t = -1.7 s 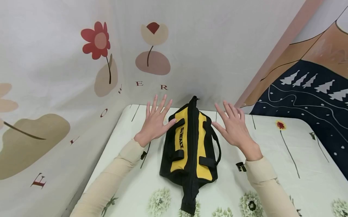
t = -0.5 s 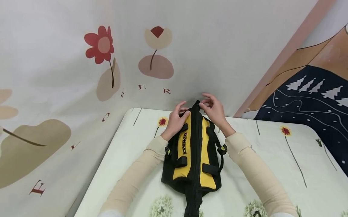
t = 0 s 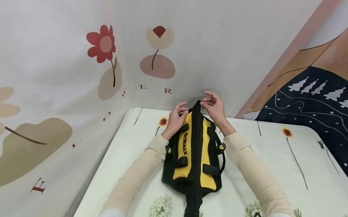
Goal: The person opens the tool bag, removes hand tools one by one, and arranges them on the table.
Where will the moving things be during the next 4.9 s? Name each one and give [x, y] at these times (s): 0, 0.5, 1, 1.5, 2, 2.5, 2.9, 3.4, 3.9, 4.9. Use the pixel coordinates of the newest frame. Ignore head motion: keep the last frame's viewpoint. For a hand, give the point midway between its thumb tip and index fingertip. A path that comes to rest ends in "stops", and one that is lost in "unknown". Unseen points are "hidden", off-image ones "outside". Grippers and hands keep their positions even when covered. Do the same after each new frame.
left hand: [183, 107] [183, 108] [182, 108] [181, 107] [181, 107] [179, 105] [179, 104] [180, 105] [181, 104] [183, 126]
right hand: [198, 97] [198, 96] [197, 99] [195, 114] [195, 136] [194, 169] [194, 188] [194, 197] [202, 165] [211, 142]

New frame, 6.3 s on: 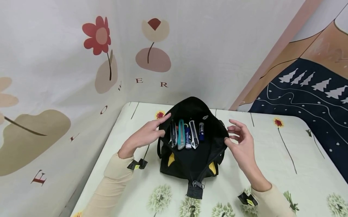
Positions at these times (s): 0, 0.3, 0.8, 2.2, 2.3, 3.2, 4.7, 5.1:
right hand: [223, 130] [220, 118] [196, 108] [180, 130] [179, 131] [180, 135] [181, 132] [182, 131]

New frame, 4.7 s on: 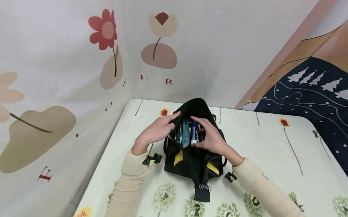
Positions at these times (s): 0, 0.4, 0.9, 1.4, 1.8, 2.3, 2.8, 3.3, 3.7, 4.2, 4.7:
blue glue stick with white base: [194, 133] [195, 131] [204, 127] [221, 123] [230, 125] [235, 128] [232, 133] [230, 137] [228, 140] stops
right hand: [187, 131] [188, 130] [199, 126] [217, 123] [227, 125] [231, 128] [228, 133] [224, 138] [223, 140] [222, 142] [224, 137]

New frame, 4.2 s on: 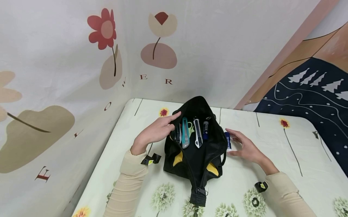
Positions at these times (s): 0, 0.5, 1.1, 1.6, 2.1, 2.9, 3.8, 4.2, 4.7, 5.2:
right hand: [222, 142] [224, 138] [229, 124] [224, 119] [215, 117] [193, 122] [186, 127] [186, 128] [187, 129] [189, 130]

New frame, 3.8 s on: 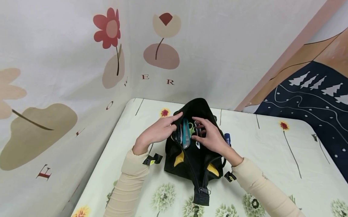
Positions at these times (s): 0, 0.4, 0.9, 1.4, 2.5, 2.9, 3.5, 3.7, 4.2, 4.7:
right hand: [188, 127] [187, 128] [189, 129] [190, 131] [187, 134] [188, 135] [187, 136] [188, 135] [188, 131] [193, 124]

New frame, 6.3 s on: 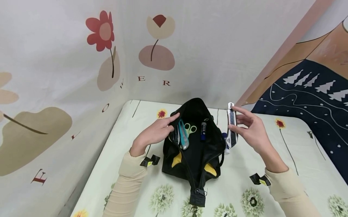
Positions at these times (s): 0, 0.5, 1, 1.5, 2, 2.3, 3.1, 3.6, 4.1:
silver and black utility knife: [232, 125] [236, 129] [237, 134] [235, 139] [234, 142] [234, 143] stops
right hand: [226, 117] [231, 121] [232, 127] [230, 132] [229, 135] [229, 136] [228, 137] [230, 138] [231, 131]

